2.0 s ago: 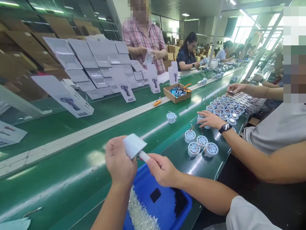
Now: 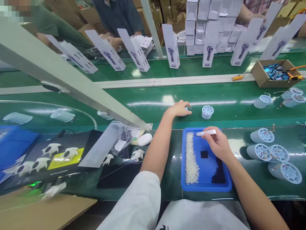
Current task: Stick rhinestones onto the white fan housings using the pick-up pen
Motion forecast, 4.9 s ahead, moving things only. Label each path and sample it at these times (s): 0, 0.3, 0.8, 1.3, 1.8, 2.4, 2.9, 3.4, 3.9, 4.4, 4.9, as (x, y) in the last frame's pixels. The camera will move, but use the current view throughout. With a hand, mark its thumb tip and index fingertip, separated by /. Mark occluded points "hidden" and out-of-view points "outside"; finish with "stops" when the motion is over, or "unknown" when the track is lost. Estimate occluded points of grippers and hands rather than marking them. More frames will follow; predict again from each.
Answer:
white pick-up pen: (207, 133) (206, 133) (218, 135) (221, 132) (216, 145) (227, 126) (226, 127) (214, 130) (218, 126) (216, 124) (214, 126)
white round fan housing: (185, 109) (184, 110) (184, 108) (184, 95) (188, 94) (219, 102) (227, 107) (241, 114) (230, 113) (226, 99) (201, 113)
left hand: (191, 113)/(190, 108) (189, 114)/(189, 107) (190, 110)/(190, 101) (187, 86)/(183, 85) (189, 82)/(192, 86) (212, 97)/(207, 101) (216, 104)/(210, 105) (213, 101)/(205, 109) (211, 102)/(209, 108) (214, 102)/(200, 97) (201, 112)/(201, 104)
right hand: (204, 132)/(203, 132) (203, 133)/(203, 132) (213, 131)/(216, 138) (218, 128)/(221, 136) (209, 140)/(212, 147) (225, 127)/(225, 125) (223, 127)/(222, 124) (213, 133)/(207, 135) (218, 129)/(207, 130) (216, 129)/(209, 129) (212, 131)/(208, 128)

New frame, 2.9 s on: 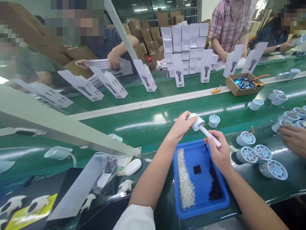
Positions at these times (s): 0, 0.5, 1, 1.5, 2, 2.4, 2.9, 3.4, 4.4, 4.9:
white pick-up pen: (210, 136) (200, 141) (203, 137) (201, 136) (200, 137) (199, 143) (196, 146) (194, 147) (209, 142) (207, 142)
white round fan housing: (197, 122) (194, 127) (197, 125) (184, 115) (186, 125) (217, 118) stops
white round fan housing: (115, 137) (115, 137) (115, 137) (115, 137) (115, 137) (115, 137) (115, 137) (115, 137) (158, 130) (158, 128)
left hand: (197, 117)/(192, 119) (193, 116)/(188, 124) (193, 116)/(192, 121) (195, 115)/(182, 113) (187, 126)/(186, 118) (152, 128)/(147, 129) (171, 124)/(170, 125) (169, 122)/(169, 123) (170, 119)/(174, 119) (174, 122)/(172, 115)
right hand: (207, 137)/(206, 134) (199, 145)/(195, 148) (203, 140)/(195, 143) (201, 141)/(195, 141) (199, 143)/(195, 140) (196, 145)/(196, 141) (191, 147)/(194, 145) (191, 147)/(193, 146) (204, 139)/(207, 145) (202, 139)/(206, 145)

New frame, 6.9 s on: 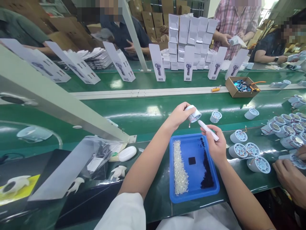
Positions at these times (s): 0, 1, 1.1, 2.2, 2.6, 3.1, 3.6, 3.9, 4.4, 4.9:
white pick-up pen: (208, 130) (200, 133) (203, 131) (204, 132) (216, 128) (218, 133) (212, 131) (216, 131) (215, 130) (218, 129)
white round fan housing: (193, 114) (196, 120) (200, 117) (231, 118) stops
left hand: (196, 109)/(192, 111) (199, 109)/(192, 115) (207, 114)/(198, 114) (170, 108)/(168, 114) (173, 110)/(170, 115) stops
right hand: (206, 132)/(206, 128) (201, 134)/(191, 137) (203, 133)/(195, 135) (202, 133)/(200, 130) (214, 130)/(214, 128) (215, 130)/(213, 130) (207, 129)/(206, 132) (212, 128)/(209, 129) (211, 128)/(208, 130) (213, 126)/(211, 129)

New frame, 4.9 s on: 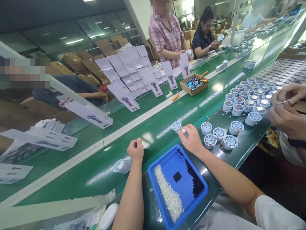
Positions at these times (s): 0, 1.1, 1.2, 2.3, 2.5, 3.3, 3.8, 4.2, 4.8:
white pick-up pen: (184, 132) (182, 130) (182, 131) (181, 132) (183, 128) (180, 134) (163, 154) (161, 157) (167, 152)
white round fan housing: (122, 166) (134, 163) (135, 163) (136, 165) (132, 167) (122, 159) (122, 165) (125, 165) (121, 166)
right hand: (178, 132)/(178, 135) (177, 131)/(182, 136) (177, 131)/(182, 136) (177, 130)/(179, 137) (180, 126)/(181, 133) (178, 131)/(178, 132) (161, 153)/(163, 152) (158, 159)/(161, 155) (161, 153)/(167, 153)

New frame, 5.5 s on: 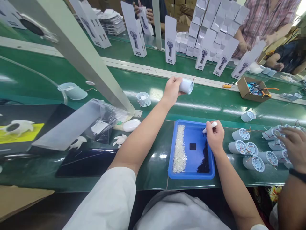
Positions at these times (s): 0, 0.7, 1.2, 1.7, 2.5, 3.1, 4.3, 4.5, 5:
white pick-up pen: (211, 127) (215, 124) (217, 120) (204, 122) (205, 128) (207, 124) (198, 129) (197, 129) (210, 130)
white round fan housing: (186, 86) (201, 97) (206, 100) (209, 100) (218, 110) (204, 101) (196, 103) stops
white round fan housing: (143, 99) (143, 99) (143, 99) (143, 99) (143, 99) (143, 99) (181, 101) stops
left hand: (181, 77)/(178, 82) (204, 90)/(200, 95) (206, 98)/(200, 102) (205, 95)/(197, 103) (204, 99)/(199, 111) (201, 105)/(190, 96) (181, 106)/(181, 108) (181, 107)/(180, 109) (182, 110)/(184, 107)
right hand: (207, 121)/(208, 129) (214, 126)/(212, 125) (218, 124)/(217, 120) (204, 126)/(199, 126) (209, 130)/(194, 128) (204, 127)/(206, 121) (197, 130)/(196, 127) (196, 130)/(195, 127) (208, 126)/(209, 131)

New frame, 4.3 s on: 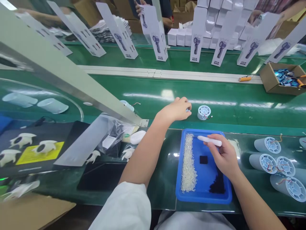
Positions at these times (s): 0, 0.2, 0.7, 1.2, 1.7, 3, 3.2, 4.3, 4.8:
white pick-up pen: (209, 141) (208, 141) (225, 144) (229, 140) (226, 146) (239, 136) (238, 137) (212, 137) (213, 139)
white round fan housing: (187, 110) (188, 109) (193, 109) (194, 108) (205, 90) (212, 113) (212, 113) hidden hidden
left hand: (189, 112)/(189, 114) (188, 113)/(188, 115) (189, 117)/(192, 112) (191, 114)/(196, 107) (201, 91)/(191, 81) (221, 104)/(216, 109) (222, 105)/(217, 110) unknown
right hand: (208, 142)/(207, 138) (207, 143)/(206, 138) (222, 140)/(223, 146) (225, 135)/(226, 142) (223, 140)/(222, 146) (238, 141)/(239, 137) (239, 142)/(240, 137) (207, 141)/(208, 148) (207, 143)/(210, 152)

